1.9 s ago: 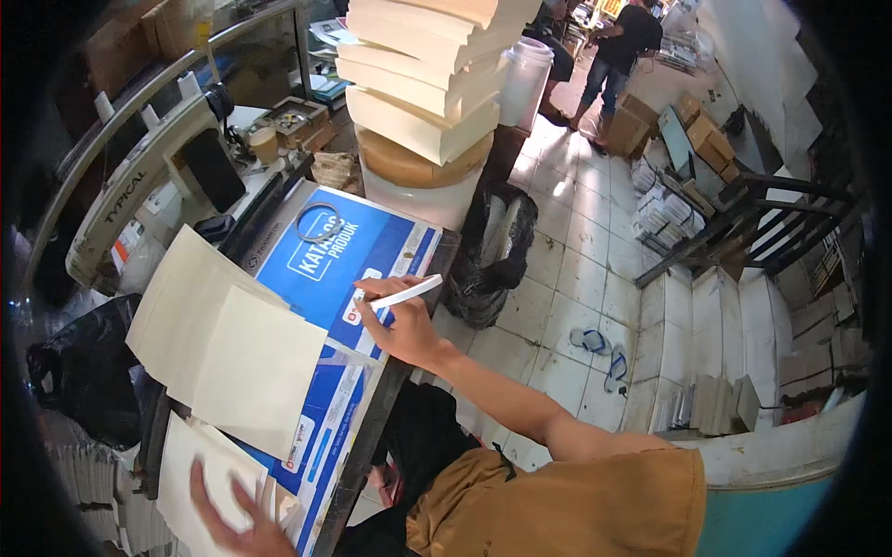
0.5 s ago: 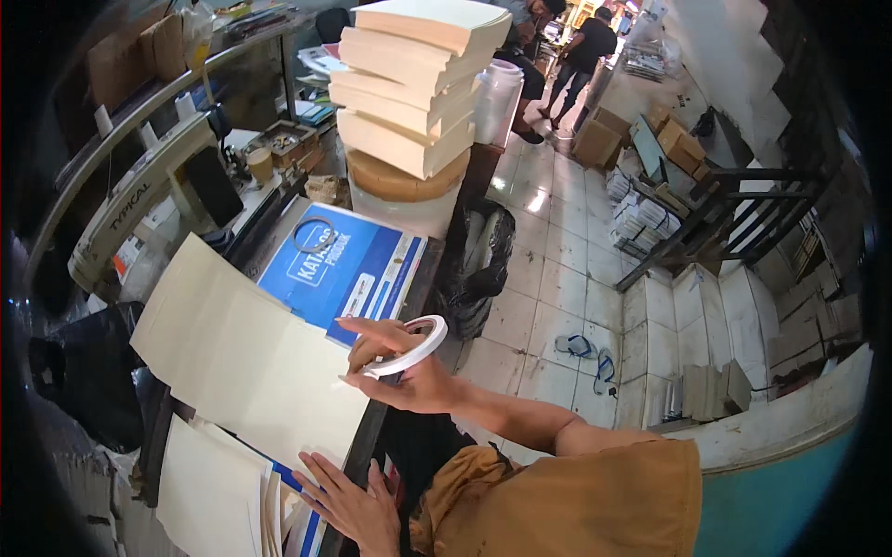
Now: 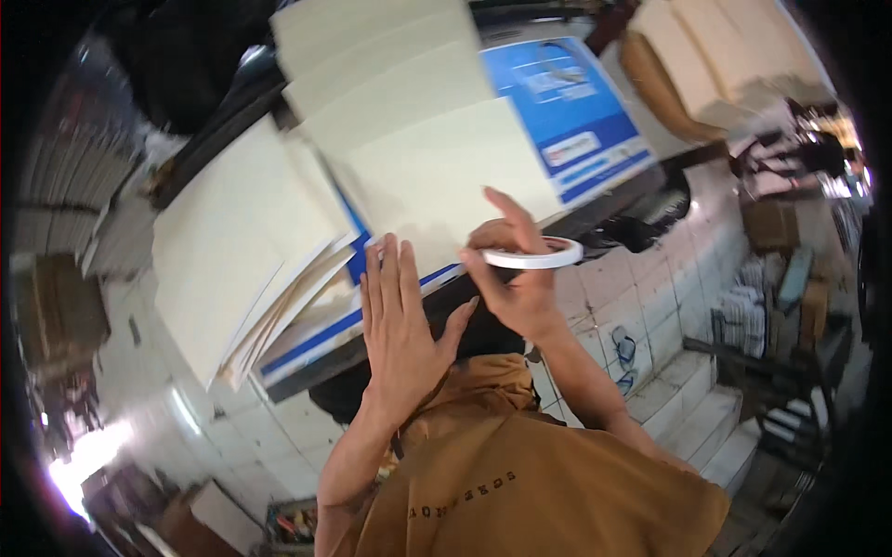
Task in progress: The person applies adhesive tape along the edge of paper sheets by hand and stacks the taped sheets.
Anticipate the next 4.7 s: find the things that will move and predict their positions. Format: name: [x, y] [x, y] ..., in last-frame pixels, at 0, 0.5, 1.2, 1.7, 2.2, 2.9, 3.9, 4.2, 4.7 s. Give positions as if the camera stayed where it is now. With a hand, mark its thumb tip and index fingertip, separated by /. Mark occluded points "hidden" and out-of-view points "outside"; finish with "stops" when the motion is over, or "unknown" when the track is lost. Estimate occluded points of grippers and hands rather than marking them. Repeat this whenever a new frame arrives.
white tape roll: [531, 252] [483, 275] [485, 276] [630, 190] [606, 194] [596, 197] [649, 307] [659, 289] [655, 280]
cream paper sheet: [443, 188] [442, 189] [442, 189] [442, 189] [442, 189] [442, 189] [424, 194] [462, 214] [229, 254]
left hand: [456, 308]/[400, 246] [427, 323]/[377, 280] [431, 329]/[390, 288] [435, 327]/[404, 280] [427, 333]/[404, 286] [433, 321]/[400, 268] [514, 258]/[494, 206] [485, 295]/[508, 233] [271, 289]/[261, 242]
right hand: [463, 255]/[485, 193] [423, 275]/[421, 223] [423, 274]/[416, 229] [583, 194]/[595, 161] [560, 198]/[571, 173] [553, 205]/[559, 180] [591, 304]/[598, 293] [634, 273]/[643, 256] [631, 267]/[637, 249]

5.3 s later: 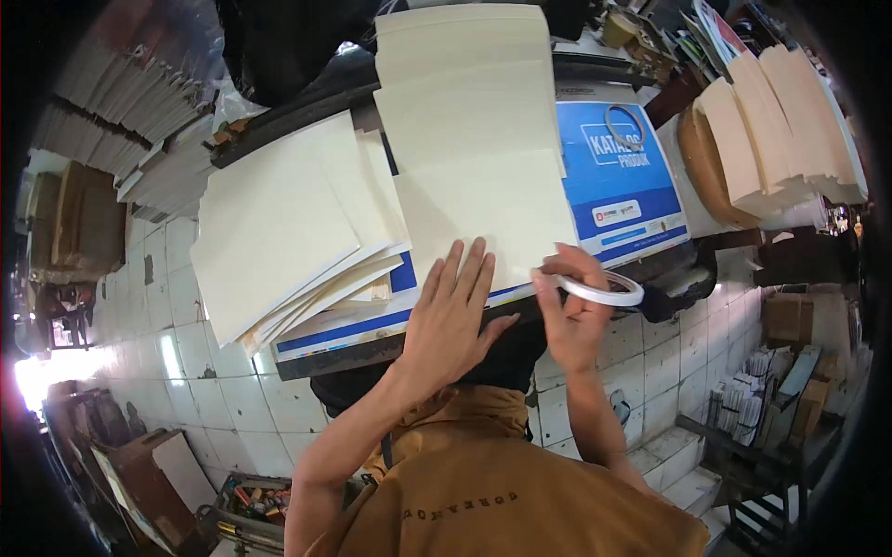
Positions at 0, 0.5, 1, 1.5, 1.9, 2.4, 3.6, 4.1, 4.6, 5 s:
white tape roll: [599, 287] [520, 308] [511, 309] [594, 269] [624, 264] [618, 262] [619, 295] [614, 304] [705, 353] [697, 344]
cream paper sheet: [485, 230] [483, 222] [483, 222] [483, 222] [483, 222] [483, 222] [474, 229] [475, 223] [528, 245] [169, 150]
left hand: [506, 318]/[485, 254] [451, 359]/[410, 307] [450, 365]/[413, 311] [462, 361]/[427, 305] [458, 359]/[432, 308] [457, 358]/[427, 308] [540, 290]/[524, 242] [549, 289]/[524, 243] [541, 321]/[572, 271] [201, 267]/[191, 229]
right hand: [536, 280]/[559, 245] [455, 304]/[459, 271] [450, 304]/[447, 270] [541, 273]/[557, 240] [577, 257]/[592, 236] [569, 264]/[578, 242] [569, 288]/[580, 269] [569, 297]/[574, 283] [689, 331]/[697, 322] [682, 325]/[690, 314]

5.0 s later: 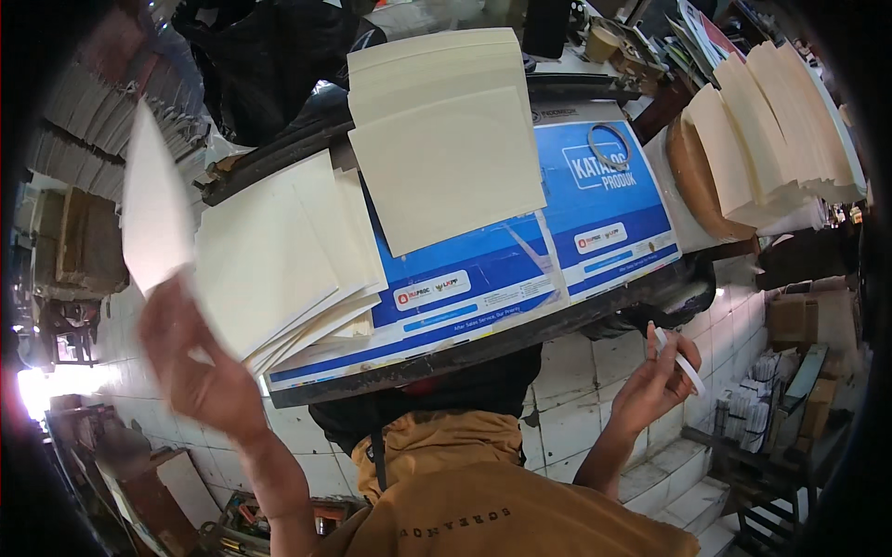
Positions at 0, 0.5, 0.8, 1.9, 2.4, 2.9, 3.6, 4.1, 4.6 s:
white tape roll: [686, 368] [671, 371] [668, 383] [644, 366] [644, 379] [642, 359] [550, 334] [491, 337] [499, 337]
cream paper sheet: [156, 202] [268, 267] stops
cream paper sheet: [449, 173] [449, 173] [449, 173] [449, 173] [449, 178] [465, 216] [465, 257] [459, 250] [459, 250]
fanned stack of cream paper sheets: [438, 75] [438, 75] [438, 75] [438, 75] [435, 88] [443, 109] [447, 135] stops
left hand: [191, 309]/[179, 277] [88, 446]/[48, 398] [174, 380]/[144, 332] [371, 158]/[295, 84] [526, 105]/[472, 48] [541, 165]/[494, 105] [460, 393]/[413, 333] [446, 389]/[401, 338] [456, 391]/[423, 335]
right hand: [670, 349]/[678, 337] [665, 340]/[671, 327] [663, 354]/[667, 338] [628, 328]/[634, 316] [629, 343]/[635, 336] [627, 328]/[633, 318] [488, 316]/[491, 290] [434, 325]/[424, 296] [436, 332]/[431, 301]

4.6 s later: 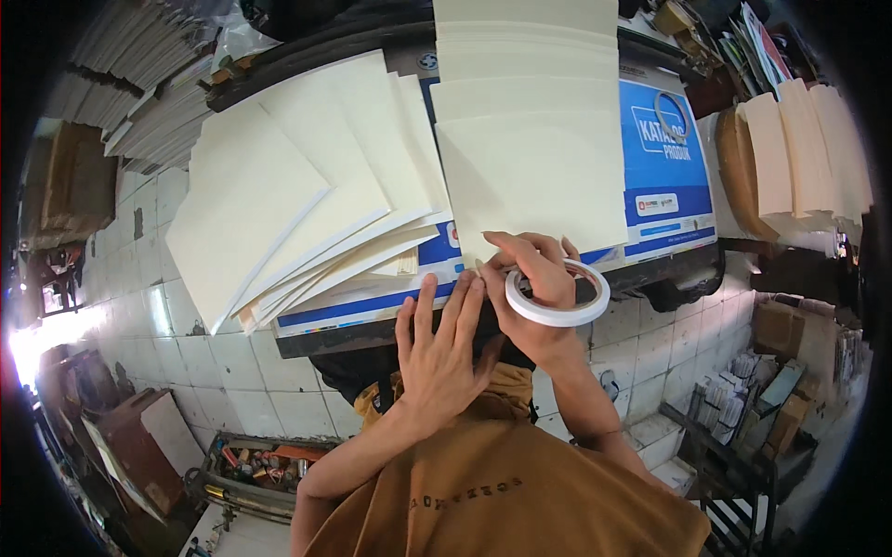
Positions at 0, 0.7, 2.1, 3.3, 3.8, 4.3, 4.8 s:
white tape roll: [557, 291] [667, 245] [675, 293] [704, 367] [701, 356] [594, 295] [586, 299]
cream paper sheet: [532, 184] [532, 184] [513, 203] [247, 65] [290, 183] stops
left hand: [489, 343]/[470, 278] [478, 333]/[466, 273] [577, 265]/[571, 209] [166, 250]/[136, 231] [325, 233]/[309, 187] [454, 313]/[447, 272] [465, 315]/[457, 273]
right hand: [485, 276]/[487, 241] [619, 232]/[638, 210] [637, 277]/[652, 263] [701, 336]/[713, 324] [693, 313]/[706, 305] [523, 270]/[530, 238] [517, 278]/[522, 241]

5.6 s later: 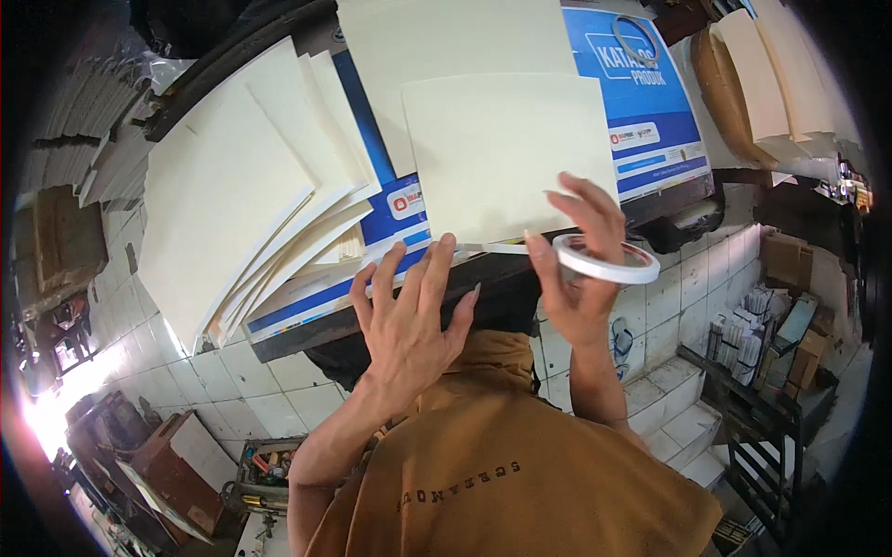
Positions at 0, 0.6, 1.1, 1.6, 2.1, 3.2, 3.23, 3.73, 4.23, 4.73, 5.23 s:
white tape roll: [606, 258] [673, 227] [668, 224] [648, 236] [661, 248] [722, 304] [722, 299] [709, 276] [652, 257] [538, 214] [539, 212]
cream paper sheet: [509, 156] [509, 156] [509, 156] [507, 145] [483, 146] [68, 208] [28, 265] [226, 191] stops
cream paper sheet: hidden hidden hidden hidden hidden [441, 57] [441, 57] [441, 57] [488, 136] [481, 141] [481, 141]
left hand: [460, 295]/[444, 236] [448, 297]/[443, 242] [446, 297]/[441, 246] [519, 267]/[481, 198] [562, 228]/[552, 164] [159, 296]/[80, 260] [109, 352]/[47, 329] [492, 153]/[434, 64] [516, 249]/[504, 180] [429, 302]/[394, 259] [437, 304]/[403, 257]
right hand: [531, 235]/[548, 199] [631, 207]/[647, 184] [618, 207]/[628, 187] [599, 218]/[604, 211] [619, 228]/[625, 215] [723, 309]/[735, 285] [721, 306]/[733, 282] [711, 281]/[717, 246] [594, 235]/[621, 196] [461, 233]/[466, 188] [468, 223]/[467, 183]

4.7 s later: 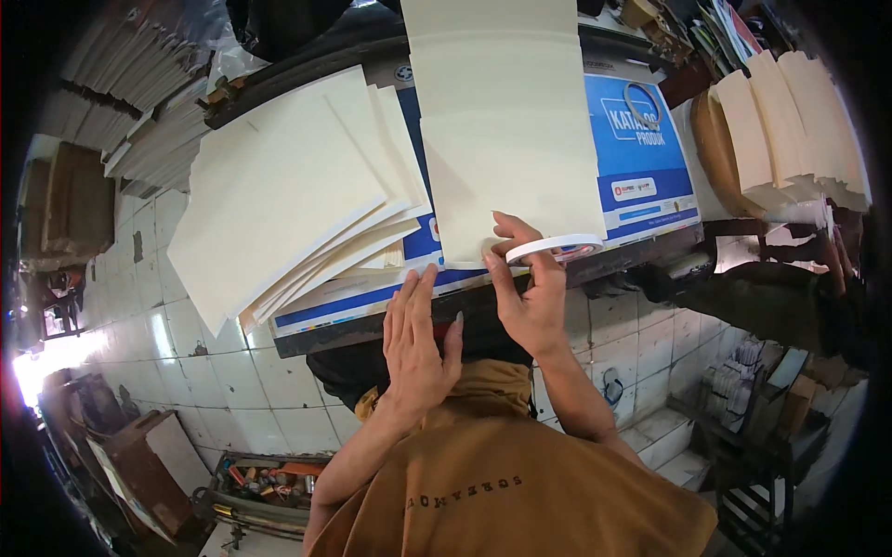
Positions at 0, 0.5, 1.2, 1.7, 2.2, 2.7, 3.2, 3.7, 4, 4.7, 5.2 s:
white tape roll: [553, 248] [554, 247] [588, 257] [661, 250] [651, 248] [646, 246] [635, 274] [640, 296] [691, 352] [677, 332] [654, 317]
cream paper sheet: [511, 184] [511, 184] [511, 184] [511, 184] [511, 184] [511, 184] [516, 167] [516, 180] [517, 188] [283, 185] [279, 194]
cream paper sheet: hidden hidden hidden hidden hidden hidden hidden hidden hidden [549, 227] [510, 193]
left hand: [449, 320]/[427, 275] [456, 323]/[435, 274] [475, 319]/[460, 262] [469, 320]/[453, 265] [464, 321]/[448, 265] [469, 317]/[449, 257] [564, 255]/[559, 206] unknown
right hand: [487, 258]/[496, 221] [493, 252]/[497, 217] [531, 241]/[550, 211] [622, 232]/[642, 210] [608, 229]/[622, 210] [602, 231]/[609, 213] [595, 264]/[606, 247] [594, 281]/[605, 260] [680, 326]/[689, 310] [667, 306]/[669, 288] [628, 277]/[640, 265]

